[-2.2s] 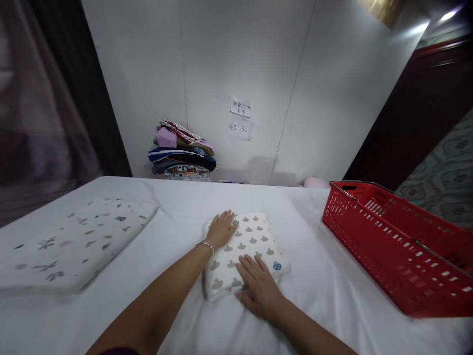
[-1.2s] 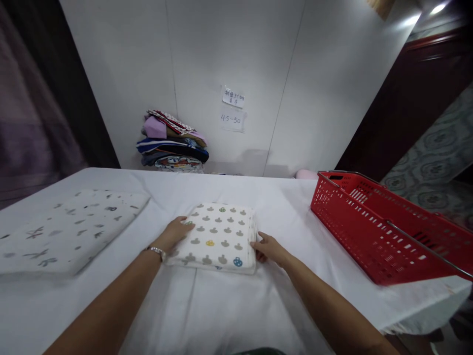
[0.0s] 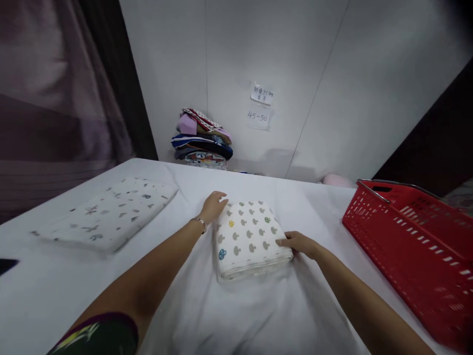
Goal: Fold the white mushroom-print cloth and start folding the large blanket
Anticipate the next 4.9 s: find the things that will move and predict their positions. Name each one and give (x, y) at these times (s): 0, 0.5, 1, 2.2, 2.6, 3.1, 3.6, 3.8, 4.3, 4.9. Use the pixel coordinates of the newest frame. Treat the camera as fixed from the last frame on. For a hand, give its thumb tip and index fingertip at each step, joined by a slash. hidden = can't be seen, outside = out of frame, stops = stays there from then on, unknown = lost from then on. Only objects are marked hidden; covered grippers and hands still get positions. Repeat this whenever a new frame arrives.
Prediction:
left hand: (227, 202)/(227, 198) (228, 254)/(228, 255) (227, 264)/(223, 250) (243, 267)/(243, 270) (244, 268)/(245, 268) (244, 265)/(244, 270) (245, 268)/(245, 271) stops
right hand: (277, 241)/(275, 241) (279, 238)/(276, 235) (281, 251)/(275, 243) (267, 261)/(264, 264) (266, 263)/(261, 263) (266, 263)/(261, 263) (267, 263)/(263, 264) stops

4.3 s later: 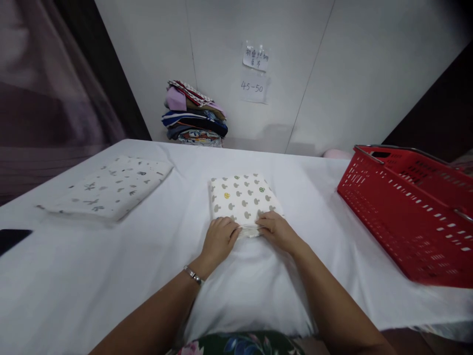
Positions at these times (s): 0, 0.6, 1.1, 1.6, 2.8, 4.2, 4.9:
left hand: (240, 228)/(239, 232) (240, 229)/(240, 231) (240, 231)/(244, 228) (242, 229)/(245, 231) (244, 229)/(247, 232) (245, 232)/(249, 231) (244, 234)/(248, 236)
right hand: (261, 228)/(254, 227) (261, 225)/(257, 227) (260, 224)/(256, 225) (259, 225)/(255, 225) (259, 227)/(253, 223) (268, 227)/(264, 230) (262, 223)/(255, 217)

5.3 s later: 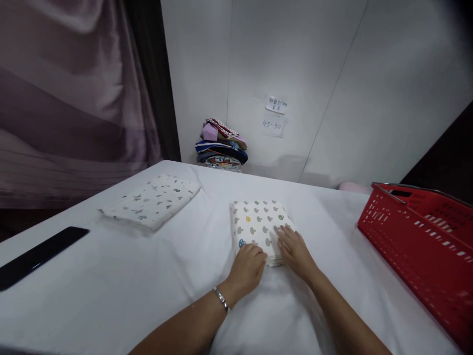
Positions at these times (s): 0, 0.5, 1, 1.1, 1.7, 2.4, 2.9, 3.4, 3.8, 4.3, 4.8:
white mushroom-print cloth: (263, 229) (262, 228) (261, 229) (261, 230) (263, 231) (258, 221) stops
left hand: (264, 261)/(268, 261) (262, 255)/(264, 260) (251, 218)/(245, 209) unknown
right hand: (280, 243)/(276, 232) (279, 235)/(279, 224) (279, 235)/(278, 224) (279, 235)/(278, 224) (285, 224)/(288, 215) (281, 224)/(284, 217) (284, 244)/(278, 239) (276, 246)/(269, 242) (280, 246)/(273, 242) stops

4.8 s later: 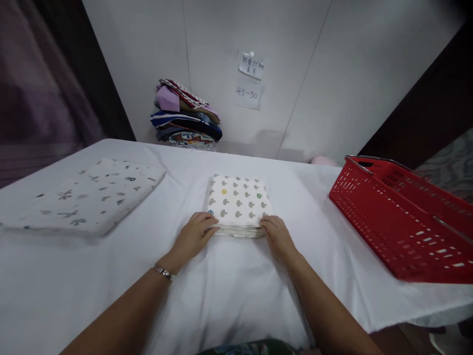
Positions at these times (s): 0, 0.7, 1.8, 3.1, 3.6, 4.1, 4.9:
left hand: (216, 227)/(219, 223) (216, 227)/(219, 223) (219, 227)/(225, 224) (221, 228)/(224, 228) (222, 230)/(226, 227) (221, 228)/(224, 229) (230, 236)/(235, 223)
right hand: (264, 227)/(257, 225) (260, 232)/(254, 228) (258, 230)/(252, 227) (252, 231)/(247, 229) (244, 231)/(242, 229) (244, 231)/(240, 229) (246, 236)/(238, 228)

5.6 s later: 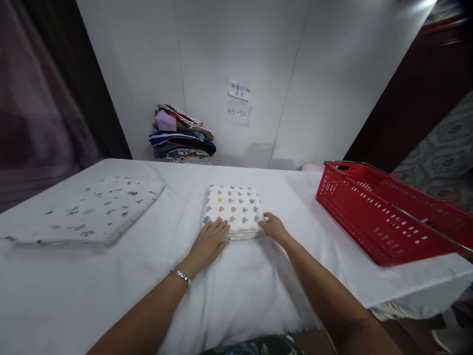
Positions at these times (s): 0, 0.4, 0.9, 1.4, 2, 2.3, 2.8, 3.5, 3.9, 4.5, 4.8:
left hand: (226, 240)/(231, 226) (227, 241)/(231, 228) (223, 238)/(228, 233) (227, 201)/(223, 194) (226, 203)/(220, 195) (228, 197)/(221, 192) (221, 198)/(216, 192) (210, 225)/(211, 224) (211, 233)/(214, 227) stops
right hand: (261, 221)/(261, 216) (264, 223)/(264, 217) (242, 213)/(245, 202) (242, 214)/(245, 204) (239, 198)/(245, 191) (239, 198)/(245, 191) (244, 199)/(247, 192) (248, 222)/(245, 219) (231, 229)/(227, 231) stops

